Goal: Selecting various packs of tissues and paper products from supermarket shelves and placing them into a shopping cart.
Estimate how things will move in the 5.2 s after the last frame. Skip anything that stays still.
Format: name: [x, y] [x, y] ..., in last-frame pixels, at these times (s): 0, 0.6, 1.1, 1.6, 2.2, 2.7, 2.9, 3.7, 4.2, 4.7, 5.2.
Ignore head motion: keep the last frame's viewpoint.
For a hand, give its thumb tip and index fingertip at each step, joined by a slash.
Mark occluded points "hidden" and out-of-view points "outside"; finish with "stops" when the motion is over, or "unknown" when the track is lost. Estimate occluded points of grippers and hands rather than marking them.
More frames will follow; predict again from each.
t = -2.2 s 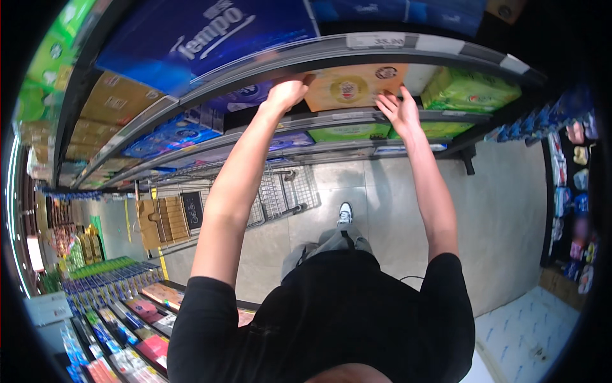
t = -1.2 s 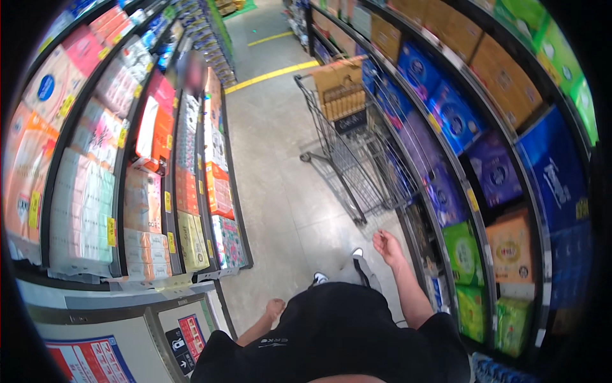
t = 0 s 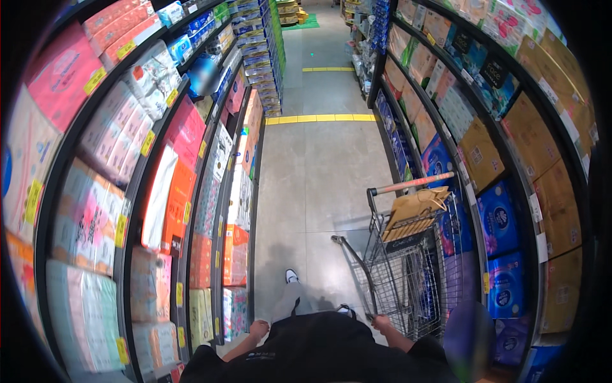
wire shopping cart: [409, 263] [409, 263] [409, 263] [409, 263] [415, 268] [412, 269] [411, 268] [399, 301] [404, 298] [411, 297] [398, 287]
left hand: [268, 323]/[267, 323] [263, 199]/[263, 200] [265, 196]/[261, 199] [309, 141]/[310, 143] [323, 150]/[323, 152] [297, 156]/[295, 159] [296, 162]/[294, 162] [320, 165]/[319, 167] [295, 28]/[301, 37] [286, 22]/[285, 35] [326, 101]/[318, 104]
right hand: [373, 316]/[372, 318] [346, 271]/[344, 271] [343, 259]/[340, 258] [330, 231]/[329, 234] [376, 201]/[385, 211] [366, 207]/[364, 223] [356, 213]/[357, 227] [341, 241]/[347, 253] [361, 248]/[369, 259] [369, 243]/[378, 258] [367, 235]/[360, 238]

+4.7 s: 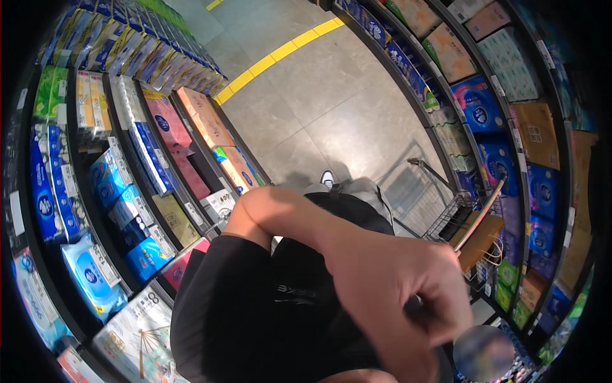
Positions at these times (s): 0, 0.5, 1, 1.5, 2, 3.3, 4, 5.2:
wire shopping cart: [473, 239] [468, 233] [466, 221] [450, 198] [430, 184] [387, 121] [306, 88] [263, 64]
left hand: [415, 373]/[397, 333] [354, 118]/[343, 129] [363, 72]/[352, 78] [304, 30]/[296, 37] [315, 19]/[305, 25] [370, 48]/[382, 53] [305, 29]/[319, 35] [397, 60]/[399, 63]
right hand: [447, 245]/[455, 251] [442, 235]/[438, 243] [432, 201]/[428, 206] [413, 175]/[409, 181] [377, 159]/[373, 165] [306, 90]/[303, 98] [302, 30]/[283, 45] [258, 21]/[243, 19]

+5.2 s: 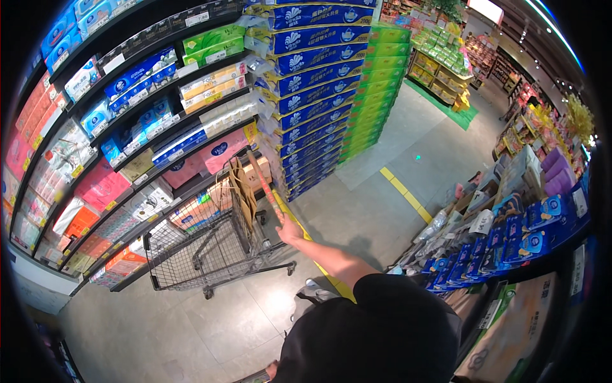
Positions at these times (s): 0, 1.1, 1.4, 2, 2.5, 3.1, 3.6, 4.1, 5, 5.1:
wire shopping cart: [215, 235] [210, 236] [205, 237] [187, 239] [179, 237] [175, 236] [166, 247] [146, 262] [135, 274] [135, 273]
left hand: [276, 355]/[275, 356] [181, 310]/[172, 309] [181, 295]/[171, 284] [190, 339]/[185, 337] [150, 309]/[146, 308] [149, 294]/[150, 292] [147, 329]/[147, 329] [142, 345]/[146, 346] [115, 303]/[120, 308] [115, 303]/[120, 308]
right hand: [276, 228]/[285, 213] [286, 232]/[288, 218] [284, 227]/[286, 212] [255, 233]/[265, 226] [241, 219]/[256, 222] [234, 216]/[251, 221] [222, 244]/[230, 241] [185, 263]/[196, 262] [162, 273]/[171, 270] [161, 274]/[171, 271]

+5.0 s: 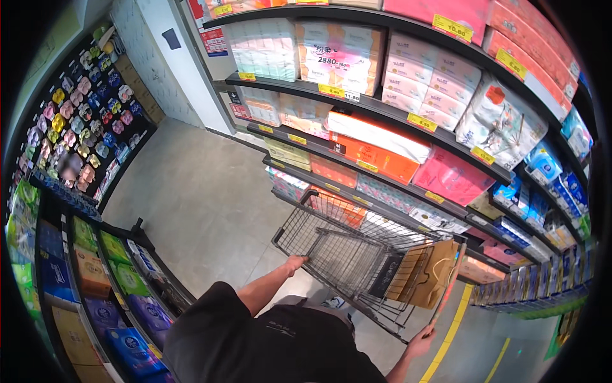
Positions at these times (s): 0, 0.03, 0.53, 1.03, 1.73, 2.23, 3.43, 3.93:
wire shopping cart: [368, 263] [369, 263] [358, 259] [343, 247] [339, 252] [333, 256] [340, 261] [342, 263]
mint and white tissue multipack: [265, 50] [265, 50] [265, 50] [259, 50] [252, 46] [239, 56] [328, 235] [331, 257]
left hand: [308, 258]/[301, 259] [308, 257]/[302, 260] [286, 213]/[287, 214] [242, 48]/[238, 36] [240, 45]/[230, 29] [219, 65]/[223, 44] [297, 229]/[321, 222] [323, 242]/[341, 252]
right hand: [429, 326]/[434, 328] [429, 326]/[433, 328] [426, 328]/[432, 331] [348, 303]/[361, 309] [292, 274]/[301, 272] [288, 275]/[298, 274] [292, 282]/[300, 284] [292, 281]/[302, 284]

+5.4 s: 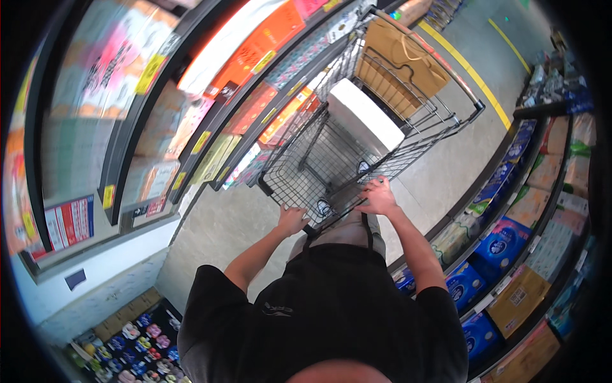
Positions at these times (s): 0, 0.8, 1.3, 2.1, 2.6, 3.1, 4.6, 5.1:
wire shopping cart: [359, 134] [332, 141] [322, 137] [322, 141] [318, 149] [364, 125] [338, 146] [340, 145]
mint and white tissue multipack: [72, 158] [72, 158] [72, 166] [71, 174] [77, 219] [193, 265] [316, 153] [328, 138]
left hand: [309, 221]/[307, 211] [260, 213]/[253, 204] [70, 188]/[53, 196] [68, 191]/[47, 201] [85, 242]/[62, 238] [154, 277]/[160, 284] [300, 146]/[329, 140] [314, 137]/[329, 124]
right hand: [358, 208]/[363, 197] [341, 205]/[348, 197] [329, 204]/[337, 199] [332, 204]/[339, 194] [316, 205]/[322, 187] [319, 186]/[296, 179] [339, 200]/[340, 193] [338, 206]/[346, 196]

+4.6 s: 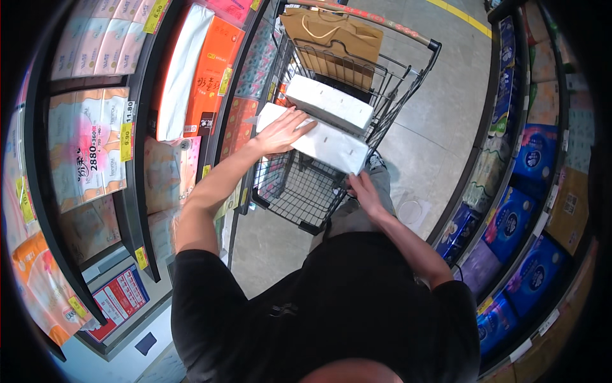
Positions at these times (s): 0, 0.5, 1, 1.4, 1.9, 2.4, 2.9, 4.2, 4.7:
mint and white tissue multipack: [312, 140] [322, 122] stops
pink and orange 2880 tissue pack: [89, 146] [89, 146] [89, 146] [89, 146] [85, 151] [74, 169] [206, 161] [310, 149] [302, 162]
left hand: [293, 140]/[316, 123] [308, 126]/[316, 109] [299, 198]/[295, 187] [107, 193]/[88, 197] [75, 156]/[63, 173] [88, 181]/[50, 170] [193, 222]/[135, 187] [326, 232]/[314, 227] [321, 240]/[309, 235]
right hand: [352, 176]/[353, 168] [355, 182]/[361, 170] [338, 180]/[335, 177] [332, 165]/[330, 165] [358, 128]/[353, 129] [348, 126]/[343, 127] [339, 117]/[312, 56] [311, 157]/[310, 123] [308, 166]/[295, 137]

